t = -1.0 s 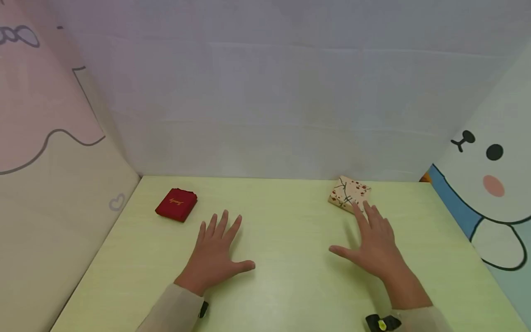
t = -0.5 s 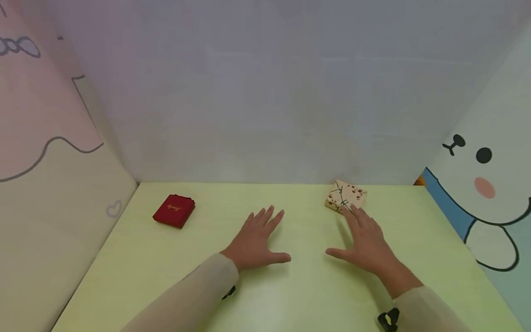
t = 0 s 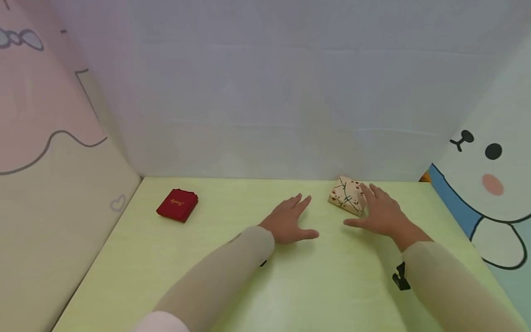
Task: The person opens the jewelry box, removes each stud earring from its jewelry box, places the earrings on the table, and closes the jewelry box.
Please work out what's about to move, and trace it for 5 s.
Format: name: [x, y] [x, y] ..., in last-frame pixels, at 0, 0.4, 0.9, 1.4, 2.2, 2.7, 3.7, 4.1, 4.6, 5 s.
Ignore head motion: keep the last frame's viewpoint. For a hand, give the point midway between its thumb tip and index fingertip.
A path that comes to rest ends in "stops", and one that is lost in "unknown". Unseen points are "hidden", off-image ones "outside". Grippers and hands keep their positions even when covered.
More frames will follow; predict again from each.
floral jewelry box lid: [348, 194] [348, 194] [347, 192] [343, 192] [327, 195] [315, 197] [286, 214] [279, 218] [278, 223] [277, 226]
jewelry box base with black insert: [344, 205] [344, 205] [342, 204] [339, 205] [324, 209] [312, 212] [283, 233] [277, 238] [276, 244] [275, 248]
left hand: [313, 214] [313, 189] [319, 197] [320, 198] [313, 197] [302, 202] [272, 225] [264, 226] stops
right hand: [351, 203] [352, 196] [352, 193] [346, 193] [330, 198] [318, 200] [289, 217] [283, 220] [282, 226] [280, 228]

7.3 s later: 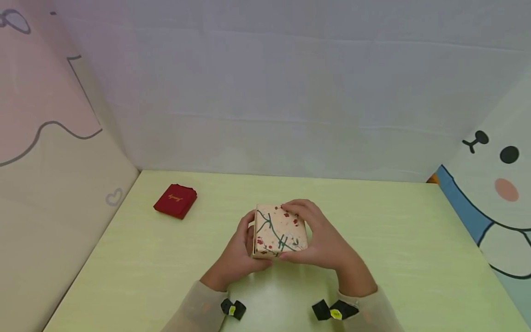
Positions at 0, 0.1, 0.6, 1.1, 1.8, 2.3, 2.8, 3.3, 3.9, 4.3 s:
floral jewelry box lid: [280, 229] [280, 228] [282, 227] [277, 231] [287, 231] [303, 229] [306, 216] [325, 191] [337, 183] [336, 188]
jewelry box base with black insert: [272, 255] [272, 254] [272, 255] [270, 257] [259, 234] [271, 234] [274, 233] stops
right hand: [279, 233] [279, 232] [280, 231] [277, 234] [286, 234] [301, 232] [306, 218] [325, 193] [337, 185] [336, 189]

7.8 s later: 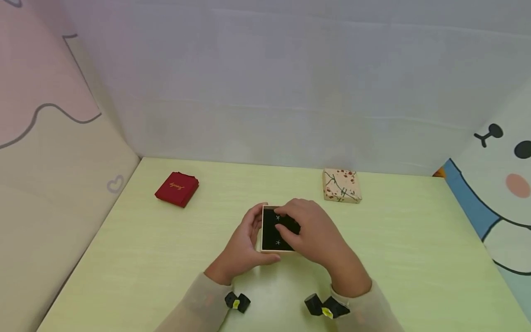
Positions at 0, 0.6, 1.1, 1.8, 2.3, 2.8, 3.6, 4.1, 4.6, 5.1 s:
star stud earring: [277, 218] hidden hidden [280, 224] [280, 225] [281, 222] [310, 204] [336, 198] [338, 210] [338, 214]
right hand: [274, 221] [275, 224] [275, 224] [276, 225] [280, 227] [282, 223] [310, 206] [336, 201] [338, 211] [340, 215]

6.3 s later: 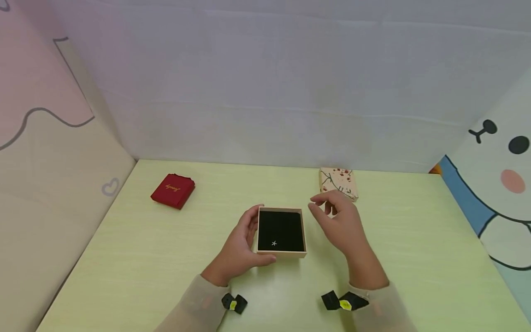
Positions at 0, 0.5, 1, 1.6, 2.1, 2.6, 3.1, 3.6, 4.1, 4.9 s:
star stud earring: [274, 243] [274, 243] [274, 243] [279, 247] [279, 249] [280, 249] [282, 248] [283, 243] [294, 230] [326, 201]
right hand: [310, 204] [286, 229] [277, 242] [278, 251] [280, 255] [282, 254] [283, 252] [283, 246] [293, 233] [325, 202]

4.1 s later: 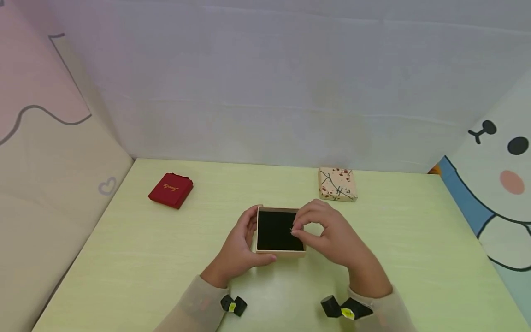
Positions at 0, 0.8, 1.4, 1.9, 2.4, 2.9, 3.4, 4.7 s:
star stud earring: [293, 231] [325, 201] [326, 209] [326, 213] [326, 214] hidden hidden [327, 212]
right hand: [292, 233] [325, 202] [326, 209] [327, 213] [326, 213] [329, 207] [332, 202] [331, 182]

